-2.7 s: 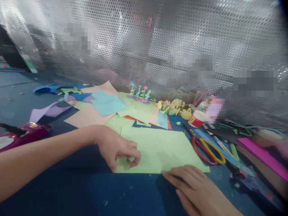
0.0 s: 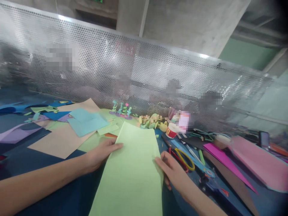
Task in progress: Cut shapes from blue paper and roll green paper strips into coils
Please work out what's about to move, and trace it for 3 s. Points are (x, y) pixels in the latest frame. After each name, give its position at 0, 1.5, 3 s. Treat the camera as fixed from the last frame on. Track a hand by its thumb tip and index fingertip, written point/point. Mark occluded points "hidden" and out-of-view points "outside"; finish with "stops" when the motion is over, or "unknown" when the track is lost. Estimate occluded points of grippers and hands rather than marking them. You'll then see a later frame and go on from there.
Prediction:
large light green paper sheet: (133, 171) (136, 162) (133, 151)
left hand: (126, 145)/(130, 145) (125, 140)/(128, 141) (122, 139)/(124, 136)
right hand: (156, 155)/(161, 164) (159, 151)/(158, 157) (160, 153)/(161, 160)

